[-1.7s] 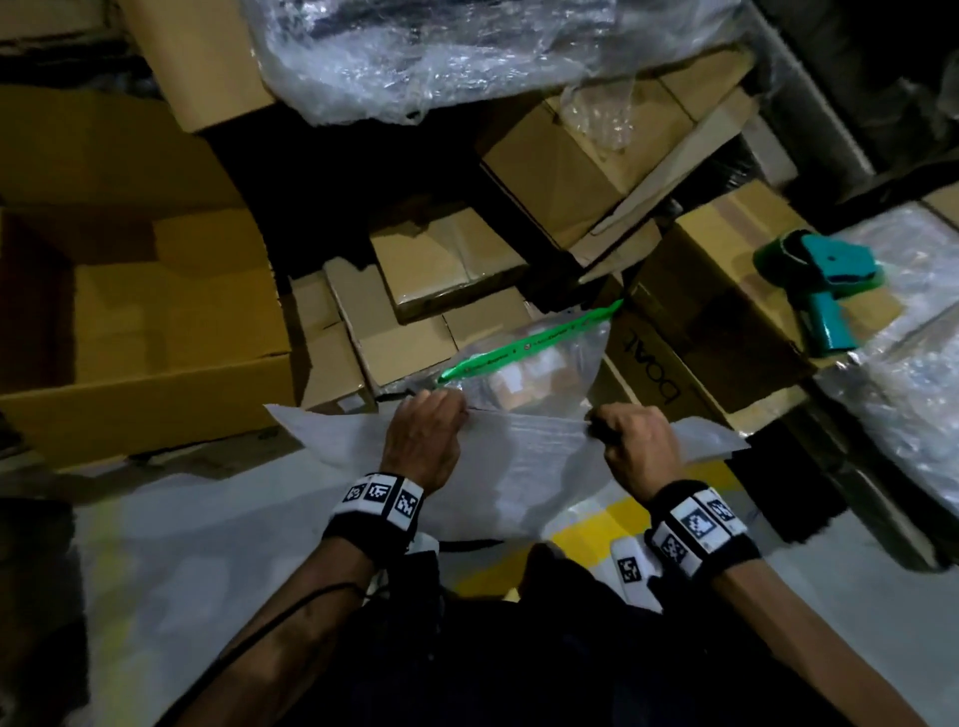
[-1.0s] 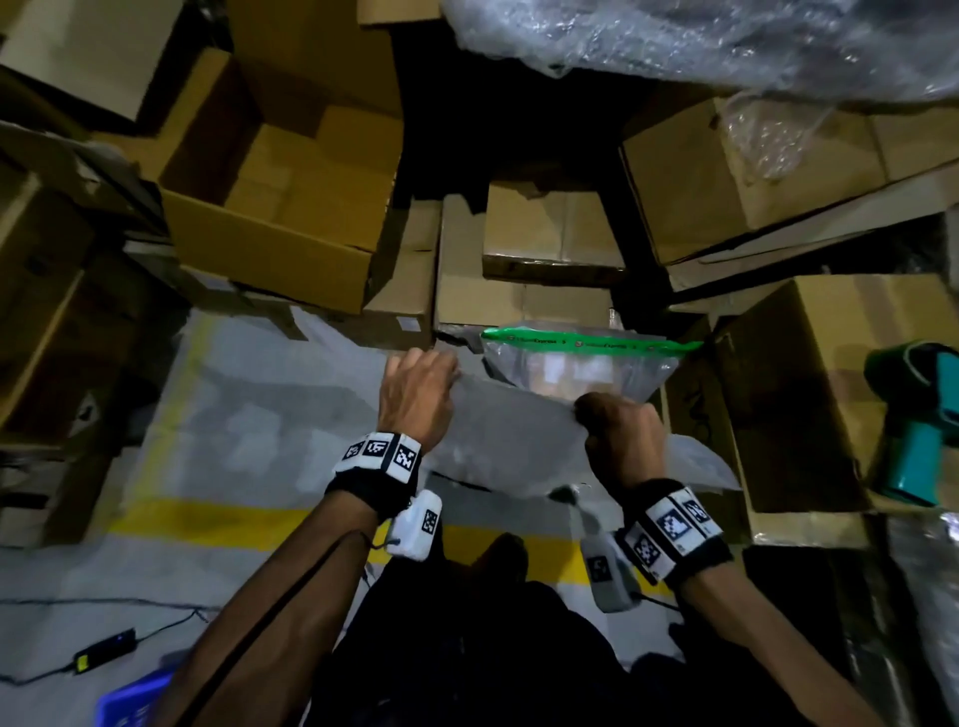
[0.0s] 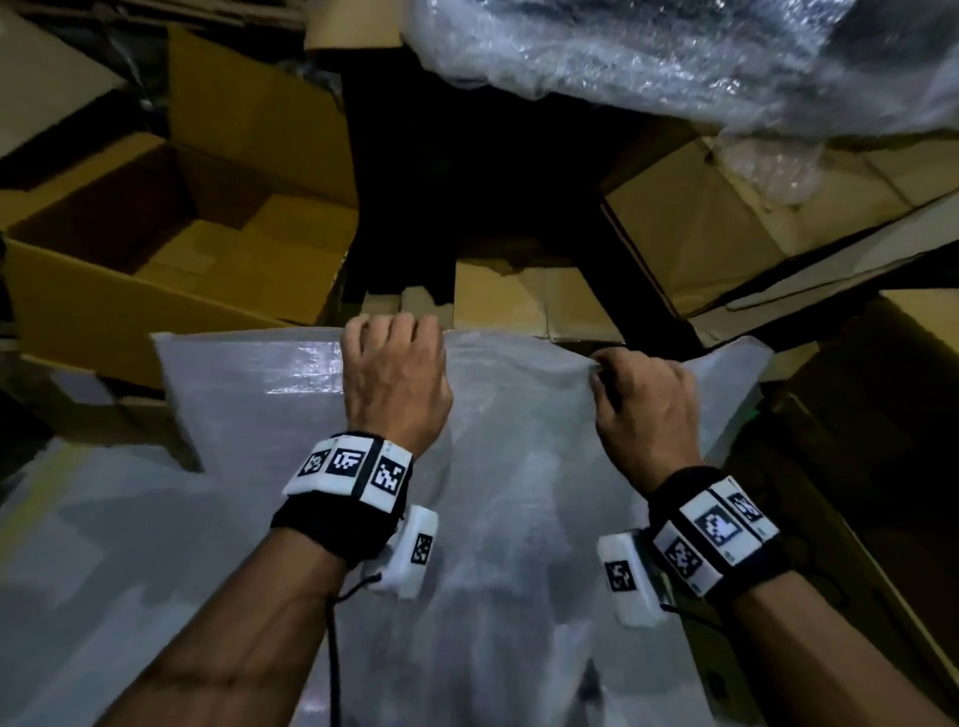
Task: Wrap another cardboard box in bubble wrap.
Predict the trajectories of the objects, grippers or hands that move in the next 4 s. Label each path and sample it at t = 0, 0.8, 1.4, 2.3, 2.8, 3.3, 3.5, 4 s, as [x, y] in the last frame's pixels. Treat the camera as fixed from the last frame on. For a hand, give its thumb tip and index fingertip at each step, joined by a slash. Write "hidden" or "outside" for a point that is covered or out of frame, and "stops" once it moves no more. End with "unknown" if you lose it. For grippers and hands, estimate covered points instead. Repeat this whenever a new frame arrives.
white woven plastic sack with a box inside: [502, 510] outside outside [458, 699] [444, 624] [447, 655] [445, 635] [450, 555]
left hand: [435, 354]/[429, 344] [240, 525]/[276, 497] [205, 640]/[234, 609] [180, 638]/[139, 588] [128, 575]/[144, 588] [159, 635]/[137, 603] [155, 701]/[163, 653] [242, 666]/[242, 668]
right hand: [596, 374]/[593, 369] [769, 562]/[741, 550] [752, 626]/[724, 608] [802, 685]/[913, 647] [783, 581]/[776, 582] [768, 629]/[751, 613] [719, 671]/[708, 635] [637, 639]/[633, 643]

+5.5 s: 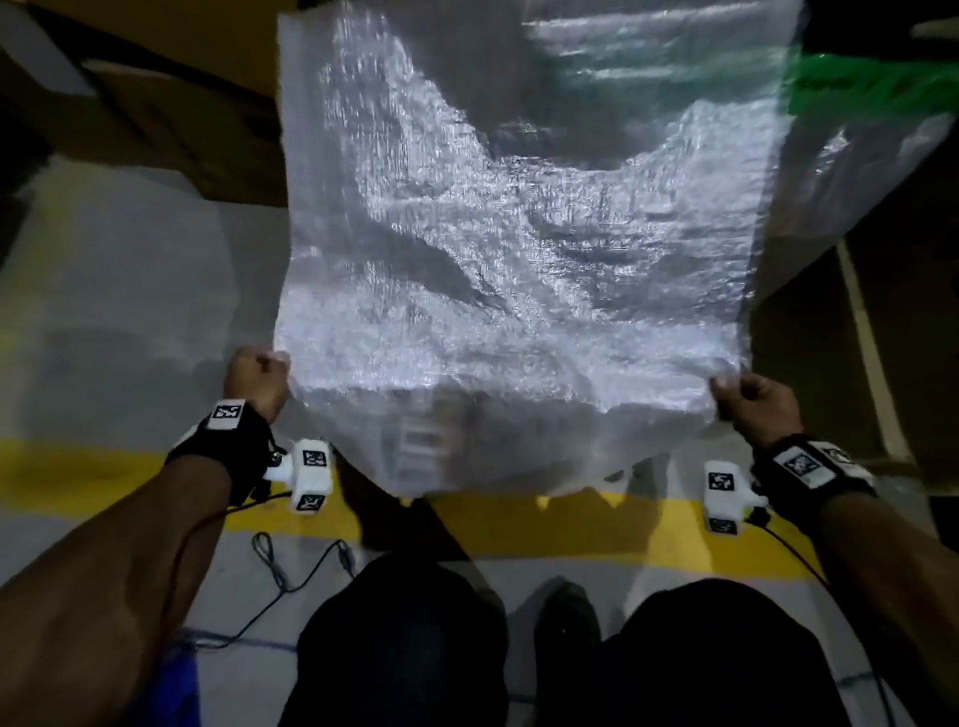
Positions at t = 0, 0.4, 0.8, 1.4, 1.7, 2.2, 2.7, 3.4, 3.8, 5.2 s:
white woven plastic sack with a box inside: [517, 285] [519, 314] [513, 337] [520, 362] [512, 344] [522, 320] [553, 282] [556, 368] [553, 417] [601, 437]
left hand: [284, 356]/[283, 370] [297, 408]/[304, 389] [291, 396]/[286, 400] [314, 352]/[307, 366] [287, 362]/[288, 358] [263, 369]/[262, 393] [237, 334]/[230, 328] [60, 158]/[89, 157] outside outside
right hand: [707, 376]/[717, 400] [690, 423]/[696, 423] [693, 427]/[704, 430] [692, 342]/[698, 362] [716, 367]/[716, 351] [777, 382]/[772, 389] [852, 400]/[866, 394] outside outside outside

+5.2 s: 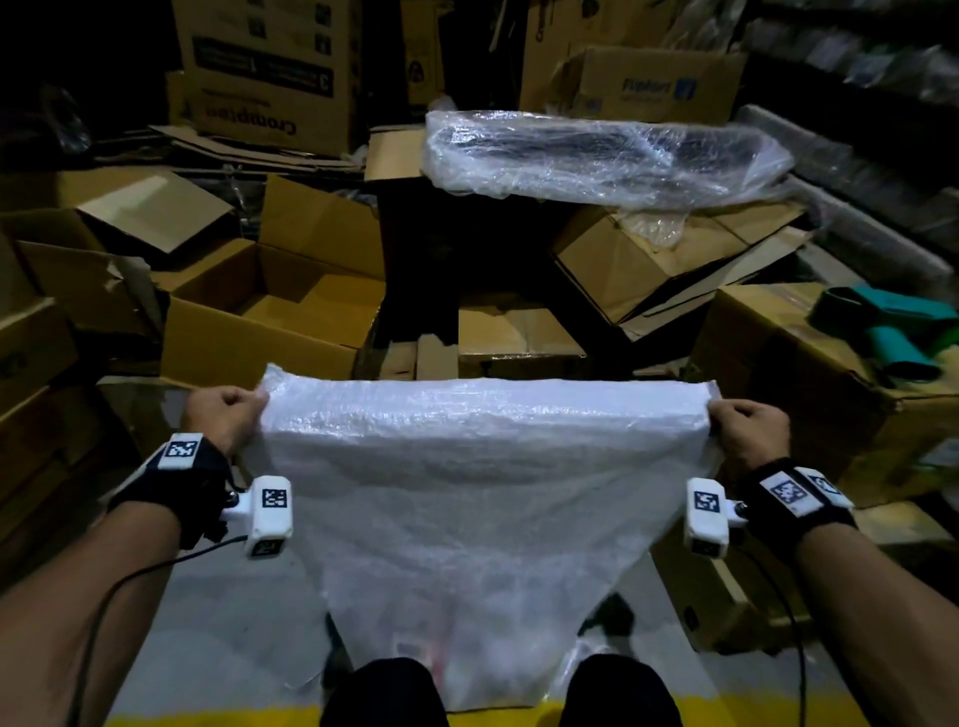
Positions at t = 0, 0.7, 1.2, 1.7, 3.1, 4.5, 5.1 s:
white woven plastic sack with a box inside: [482, 517] [476, 516] [477, 533] [477, 534] [479, 560] stops
left hand: [263, 392]/[261, 403] [252, 408]/[256, 392] [247, 404]/[249, 411] [246, 404]/[250, 410] [264, 480]/[276, 460] [268, 446]/[262, 460] [270, 449]/[265, 468]
right hand: [713, 403]/[710, 403] [703, 428]/[704, 399] [715, 426]/[717, 417] [713, 429]/[715, 429] [704, 485]/[700, 445] [705, 460]/[707, 469] [705, 458]/[709, 462]

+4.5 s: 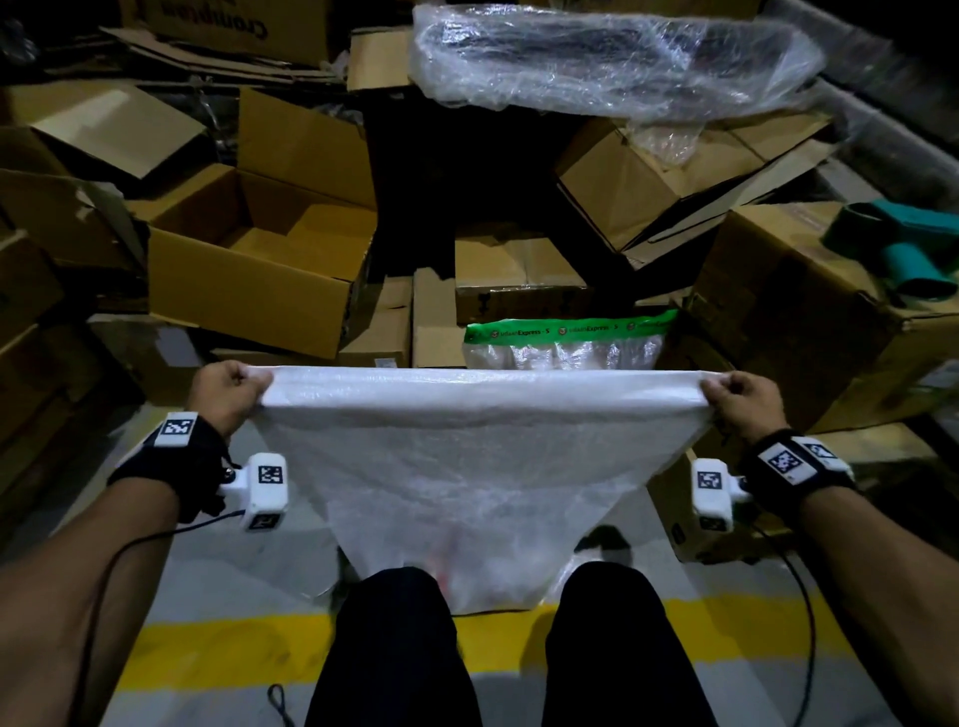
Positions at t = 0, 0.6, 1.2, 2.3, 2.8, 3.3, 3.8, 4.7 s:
white woven plastic sack with a box inside: [477, 472] [478, 475] [480, 484] [475, 482] [472, 487] [473, 495] [471, 504] [472, 487]
left hand: [264, 374]/[259, 387] [266, 377]/[262, 395] [276, 419]/[281, 394] [279, 400]/[279, 412] [275, 405]/[262, 416] [296, 436]/[292, 427] [278, 445]/[281, 444] [283, 415]/[271, 436]
right hand: [704, 382]/[706, 391] [704, 380]/[708, 384] [695, 420]/[691, 393] [695, 410]/[693, 412] [684, 407]/[688, 415] [678, 440]/[676, 419] [679, 439]/[679, 436] [680, 412]/[674, 430]

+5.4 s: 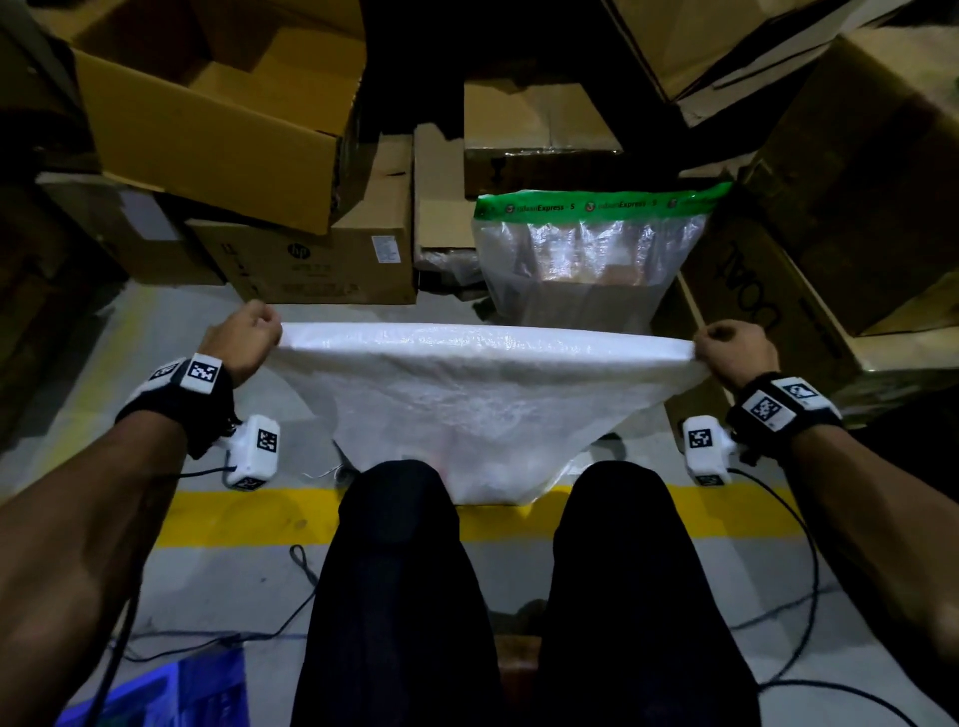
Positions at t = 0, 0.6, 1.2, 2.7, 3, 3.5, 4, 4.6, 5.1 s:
white woven plastic sack with a box inside: [479, 402] [476, 410] [475, 393] [481, 386] [484, 391] [483, 395] [486, 394] [497, 384] [484, 378]
left hand: [272, 336]/[275, 329] [269, 356]/[269, 346] [282, 313]/[286, 327] [308, 330]/[306, 341] [315, 355]/[315, 349] [312, 354]/[304, 363] [412, 369]/[408, 352] [485, 341]/[476, 349] [483, 335]/[474, 342]
right hand: [701, 343]/[694, 341] [685, 360]/[685, 350] [689, 327]/[685, 330] [657, 343]/[665, 343] [661, 364]/[670, 357] [666, 365]/[669, 376] [659, 358]/[659, 367] [661, 349]/[663, 359] [565, 334]/[562, 317]

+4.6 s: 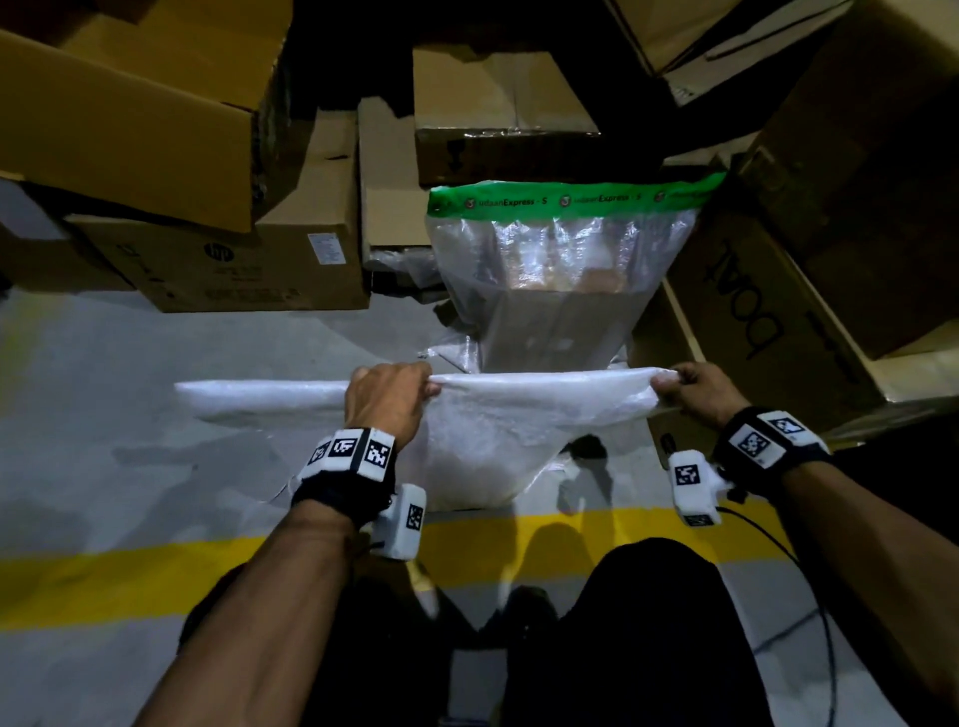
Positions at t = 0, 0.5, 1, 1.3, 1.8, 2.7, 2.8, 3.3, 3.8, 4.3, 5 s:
white woven plastic sack with a box inside: [457, 430] [441, 426] [439, 422] [441, 422] [450, 417] [444, 440] [439, 442] [435, 451] [421, 451] [422, 442] [426, 434]
left hand: [441, 381]/[430, 389] [438, 371]/[426, 382] [422, 365]/[411, 380] [427, 364]/[418, 379] [428, 360]/[417, 369] [392, 395]/[378, 391] [343, 392]/[328, 388] [272, 391]/[254, 394] [232, 367]/[228, 370] [214, 367]/[214, 392] [195, 371]/[202, 377]
right hand: [655, 380]/[657, 392] [541, 368]/[536, 344] [502, 378]/[518, 374] [609, 383]/[626, 389] [643, 355]/[631, 347] [485, 385]/[489, 396] [486, 384]/[490, 398] [501, 390]/[508, 400] [502, 384]/[509, 398] [533, 399]/[544, 394] [639, 372]/[655, 357]

